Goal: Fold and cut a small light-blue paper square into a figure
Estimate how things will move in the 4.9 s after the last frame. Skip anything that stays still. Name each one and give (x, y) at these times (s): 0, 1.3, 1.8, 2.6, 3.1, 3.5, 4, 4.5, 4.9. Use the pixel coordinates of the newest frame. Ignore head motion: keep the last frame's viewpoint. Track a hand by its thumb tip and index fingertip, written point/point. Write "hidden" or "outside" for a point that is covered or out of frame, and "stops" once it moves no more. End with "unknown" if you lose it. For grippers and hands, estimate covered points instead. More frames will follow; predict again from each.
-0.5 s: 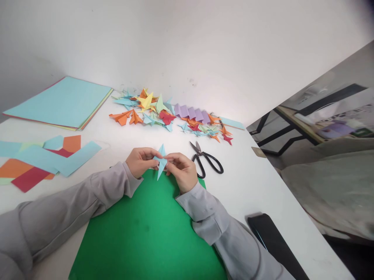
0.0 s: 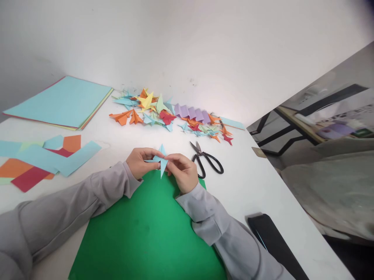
left hand: (165, 167)/(164, 158) (168, 164)/(166, 161) (169, 166)/(165, 155) (168, 169)/(162, 162) (168, 168)/(165, 161) (169, 172)/(165, 163) (169, 165)/(163, 158) (169, 165)/(164, 160) (165, 159)/(161, 155)
right hand: (165, 162)/(165, 159) (167, 161)/(170, 159) (166, 161)/(167, 166) (164, 163)/(166, 167) (165, 161)/(167, 166) (163, 163)/(168, 169) (163, 162)/(166, 163) (160, 167)/(164, 163) (166, 161)/(164, 156)

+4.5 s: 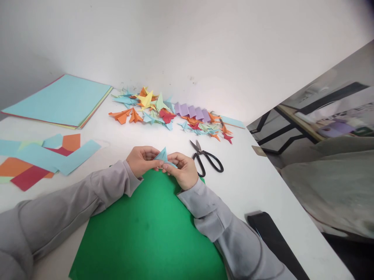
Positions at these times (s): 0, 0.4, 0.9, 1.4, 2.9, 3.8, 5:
left hand: (169, 164)/(164, 158) (165, 158)/(161, 154) (167, 158)/(162, 156) (165, 155)/(160, 158) (165, 158)/(163, 158) (167, 153)/(161, 160) (170, 160)/(158, 158)
right hand: (160, 166)/(164, 161) (166, 160)/(164, 155) (163, 162)/(164, 156) (165, 163)/(167, 161) (166, 158)/(166, 157) stops

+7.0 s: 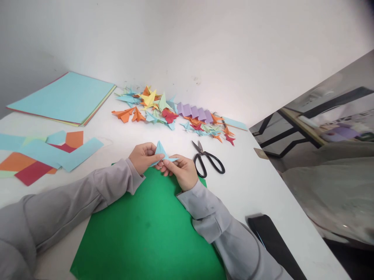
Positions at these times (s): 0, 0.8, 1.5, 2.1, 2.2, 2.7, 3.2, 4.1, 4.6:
light-blue folded paper figure: (161, 153) (162, 156) (165, 152) (173, 155) (173, 155) (172, 157) stops
left hand: (171, 158)/(160, 156) (170, 162)/(160, 159) (165, 146)/(160, 148) (170, 158)/(164, 156) (169, 155)/(164, 156) (169, 169)/(164, 157) (170, 159)/(165, 158) (166, 165)/(170, 162) (168, 164)/(168, 162)
right hand: (163, 160)/(163, 164) (163, 164)/(165, 169) (178, 152)/(170, 159) (168, 157)/(170, 161) (169, 155)/(171, 159) (167, 157)/(166, 164) (168, 156)/(166, 164) (172, 153)/(168, 165) (171, 155)/(166, 167)

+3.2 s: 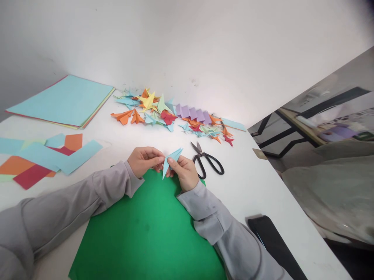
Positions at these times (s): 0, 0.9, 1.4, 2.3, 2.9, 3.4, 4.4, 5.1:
left hand: (169, 160)/(164, 160) (165, 167)/(170, 163) (167, 166)/(168, 163) (165, 167)/(169, 167) (168, 165)/(163, 158) (168, 164)/(162, 166) (165, 163)/(161, 167) (167, 168)/(164, 168)
right hand: (167, 157)/(166, 166) (171, 155)/(167, 166) (170, 156)/(166, 169) (169, 159)/(165, 168) (168, 160)/(164, 172) (166, 162)/(164, 171) (166, 166)/(164, 172) (163, 168)/(163, 169)

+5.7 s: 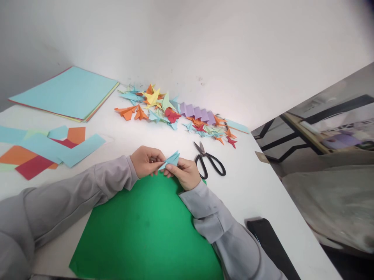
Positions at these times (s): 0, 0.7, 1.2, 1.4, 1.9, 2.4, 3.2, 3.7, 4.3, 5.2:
right hand: (165, 166)/(164, 169) (163, 167)/(164, 171) (166, 165)/(166, 169) (170, 160)/(168, 168) (174, 156)/(169, 167) (168, 160)/(167, 164) (173, 154)/(168, 168) (165, 162)/(167, 164) (169, 160)/(169, 165) (164, 163)/(166, 167)

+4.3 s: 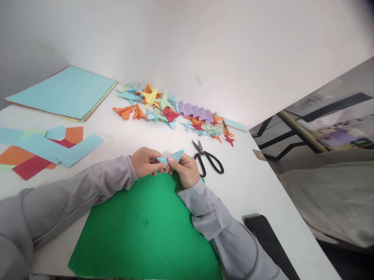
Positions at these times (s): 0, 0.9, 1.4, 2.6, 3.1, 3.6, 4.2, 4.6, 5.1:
light-blue folded paper figure: (173, 157) (171, 159) (171, 160) (170, 152) (169, 151) (171, 152) (174, 158) stops
left hand: (167, 168)/(165, 169) (165, 169)/(165, 170) (167, 169)/(164, 172) (167, 161)/(163, 158) (168, 162)/(162, 160) (168, 160)/(160, 155) (167, 161)/(167, 159) (164, 159)/(165, 156) (169, 162)/(163, 157)
right hand: (167, 159)/(168, 164) (163, 162)/(165, 166) (167, 158)/(167, 166) (169, 158)/(166, 152) (166, 155)/(167, 164) (169, 153)/(169, 160) (168, 154)/(168, 162) stops

